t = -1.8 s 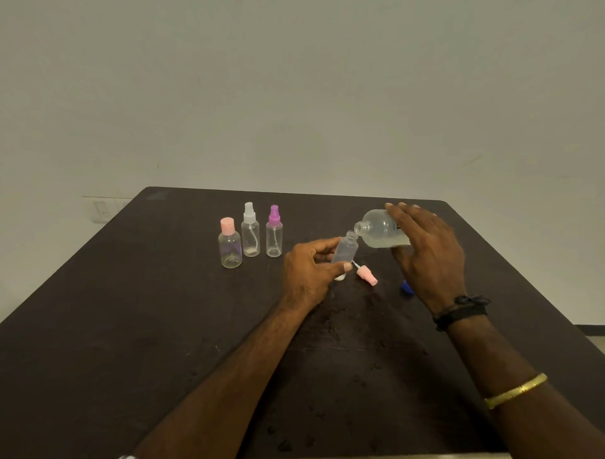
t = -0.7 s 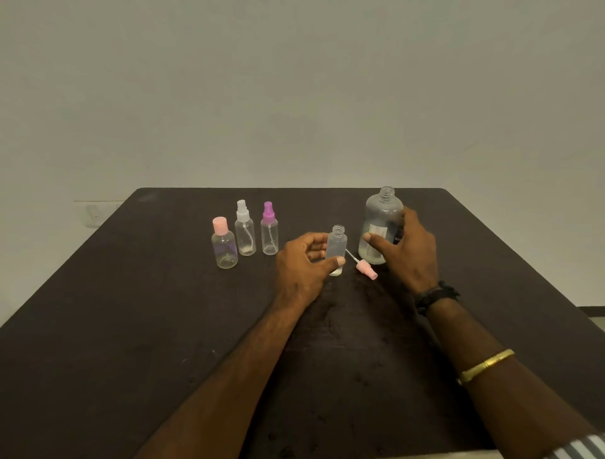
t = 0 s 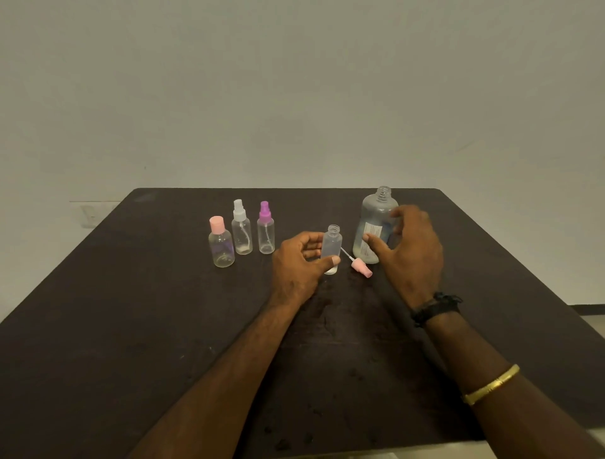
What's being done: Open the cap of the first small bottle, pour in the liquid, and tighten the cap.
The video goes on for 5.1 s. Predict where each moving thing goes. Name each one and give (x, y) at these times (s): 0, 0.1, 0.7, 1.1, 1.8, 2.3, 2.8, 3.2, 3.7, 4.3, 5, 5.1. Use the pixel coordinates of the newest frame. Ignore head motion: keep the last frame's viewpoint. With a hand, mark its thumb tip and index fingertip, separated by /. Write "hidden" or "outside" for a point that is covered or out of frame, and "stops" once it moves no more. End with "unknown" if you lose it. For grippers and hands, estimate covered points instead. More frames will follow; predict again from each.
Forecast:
small clear bottle: (331, 249) (331, 249) (329, 249) (326, 250) (330, 252) (330, 252) (332, 255) (333, 259) stops
pink spray cap with tube: (361, 267) (361, 267) (361, 250) (373, 219) (355, 205) (337, 221) (339, 227) (341, 230) stops
right hand: (366, 235)/(392, 217) (358, 244)/(371, 237) (358, 245)/(358, 246) (375, 225)/(373, 210) (358, 204)/(359, 189) (337, 225)/(339, 206) (334, 231)/(344, 203) (330, 235)/(344, 210) (331, 236)/(341, 214) (337, 237)/(340, 211) (332, 242)/(339, 228) (332, 241)/(341, 230)

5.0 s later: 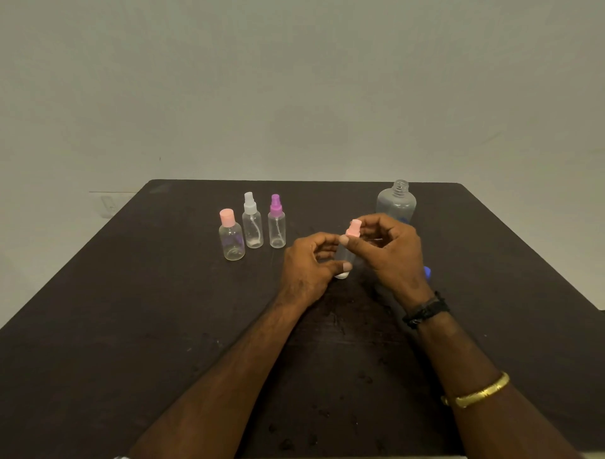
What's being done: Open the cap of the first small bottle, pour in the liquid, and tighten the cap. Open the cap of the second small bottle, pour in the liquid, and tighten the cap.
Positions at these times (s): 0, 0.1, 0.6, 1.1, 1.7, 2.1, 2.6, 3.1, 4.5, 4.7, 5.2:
small clear bottle: (345, 256) (346, 257) (346, 258) (344, 256) (338, 251) (320, 225) (314, 224) (312, 224) hidden hidden (311, 218)
pink spray cap with tube: (354, 229) (356, 230) (354, 229) (350, 228) (344, 225) (326, 197) (316, 199) (314, 199) hidden hidden (312, 197)
small clear bottle: (277, 230) (277, 230) (277, 230) (277, 230) (277, 230) (277, 230) (277, 230) (277, 230) (276, 220) (283, 219) (317, 240)
purple spray cap with tube: (276, 203) (276, 203) (276, 203) (276, 203) (276, 203) (276, 203) (276, 203) (276, 203) (276, 199) (283, 196) (322, 211)
left hand: (350, 264)/(343, 239) (351, 264)/(343, 238) (351, 264)/(344, 239) (347, 263)/(342, 237) (342, 259)/(336, 233) (323, 241)/(302, 216) (316, 242)/(303, 218) (310, 233)/(295, 216) (283, 222)/(274, 215) (290, 214)/(274, 210) (327, 235)/(304, 212)
right hand: (344, 238)/(353, 224) (345, 237)/(354, 225) (344, 238)/(355, 224) (349, 238)/(352, 220) (343, 234)/(345, 216) (324, 204)/(325, 190) (314, 202)/(316, 191) (311, 206)/(314, 193) (275, 204)/(273, 193) (282, 201)/(281, 189) (319, 214)/(320, 199)

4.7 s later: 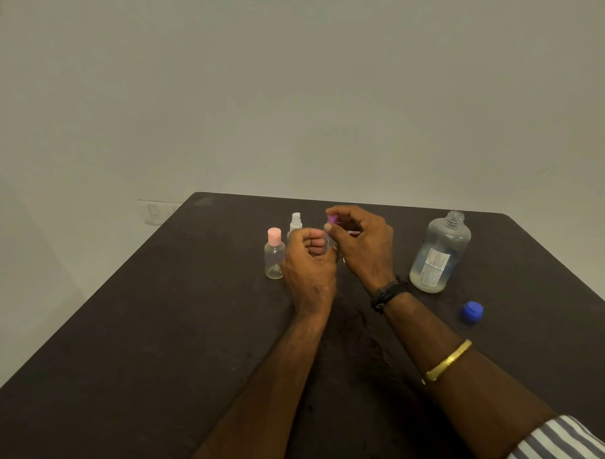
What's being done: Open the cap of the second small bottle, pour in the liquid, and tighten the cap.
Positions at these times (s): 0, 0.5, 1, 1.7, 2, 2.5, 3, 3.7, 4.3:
small clear bottle: (330, 242) (364, 267) (377, 281) (385, 285) (384, 285) (382, 283) (383, 286) (383, 282) (377, 275)
purple spray cap with tube: (332, 220) (371, 237) (387, 251) (398, 256) (394, 255) (393, 254) (395, 256) (405, 222) (425, 228)
left hand: (337, 238)/(321, 233) (374, 262)/(349, 236) (391, 279)/(373, 259) (394, 282)/(386, 264) (393, 280)/(385, 261) (393, 278)/(385, 260) (388, 279)/(384, 262) (390, 284)/(382, 263) (385, 275)/(371, 255)
right hand: (329, 224)/(329, 212) (368, 240)/(370, 225) (385, 255)/(389, 240) (387, 259)/(399, 224) (383, 261)/(401, 232) (386, 258)/(404, 226) (380, 261)/(408, 225) (395, 228)/(419, 200) (417, 230)/(424, 210)

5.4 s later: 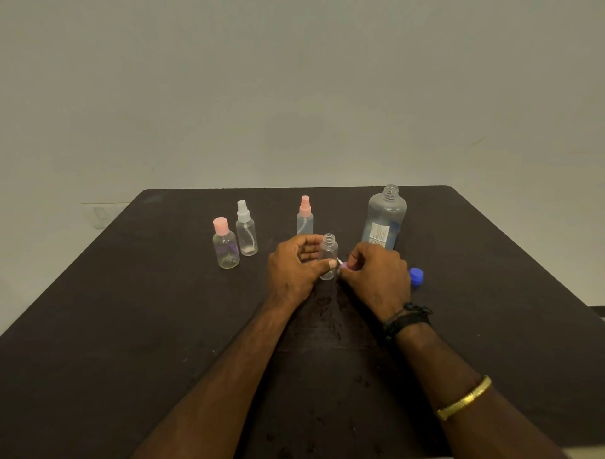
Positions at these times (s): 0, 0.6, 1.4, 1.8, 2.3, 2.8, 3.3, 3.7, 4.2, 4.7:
large clear plastic bottle: (384, 222) (384, 222) (384, 225) (378, 219) (367, 215) (370, 213) stops
small clear bottle: (328, 257) (328, 255) (330, 251) (331, 249) (335, 245) stops
left hand: (336, 261)/(321, 239) (336, 261)/(321, 237) (338, 257)/(321, 233) (338, 255)/(323, 229) (341, 249)/(325, 223) stops
right hand: (341, 261)/(352, 266) (368, 228)/(372, 229) (365, 229)/(398, 207) (360, 231)/(388, 198) (370, 234)/(374, 191) (384, 222)/(377, 188) (394, 219)/(377, 185) stops

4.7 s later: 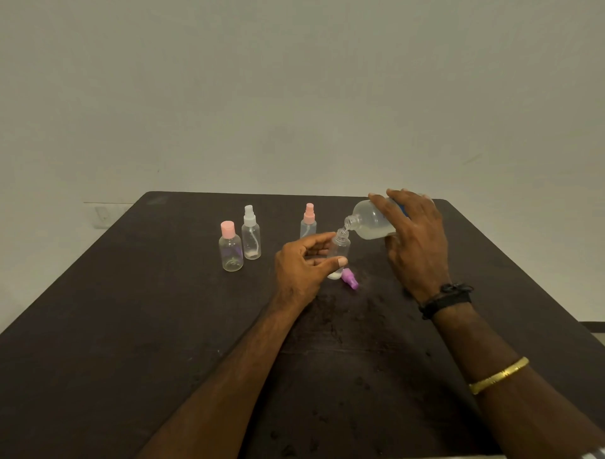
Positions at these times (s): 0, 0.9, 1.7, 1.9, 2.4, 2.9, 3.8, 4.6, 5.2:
large clear plastic bottle: (377, 218) (380, 218) (380, 217) (378, 217) (376, 217) (377, 218) (377, 217) (371, 222) (372, 229)
right hand: (397, 229)/(381, 193) (402, 228)/(385, 191) (402, 228)/(384, 192) (401, 228)/(383, 192) (399, 227)/(383, 193) (395, 227)/(382, 193) (398, 228)/(382, 193) (384, 242)/(378, 200) (355, 243)/(383, 204)

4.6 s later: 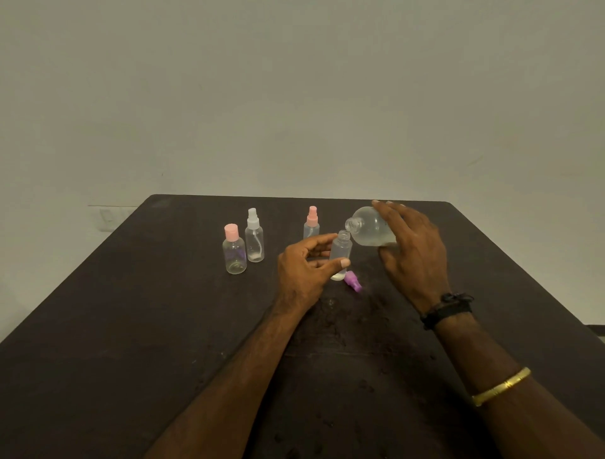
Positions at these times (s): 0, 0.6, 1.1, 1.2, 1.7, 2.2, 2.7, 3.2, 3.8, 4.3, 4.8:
large clear plastic bottle: (374, 227) (376, 234) (374, 240) (376, 240) (374, 235) stops
purple spray cap with tube: (353, 281) (353, 281) (353, 281) (353, 281) (353, 281) (353, 281) (353, 279) (373, 234) (375, 231) (341, 231) (343, 233)
right hand: (387, 245)/(381, 203) (358, 246)/(385, 207) (357, 249)/(390, 216) (358, 248)/(392, 217) (359, 242)/(399, 211) (348, 258)/(356, 258) (345, 272)/(351, 271) (367, 238)/(370, 222) (369, 234)/(370, 220) (335, 241)/(342, 216) (333, 238)/(345, 225)

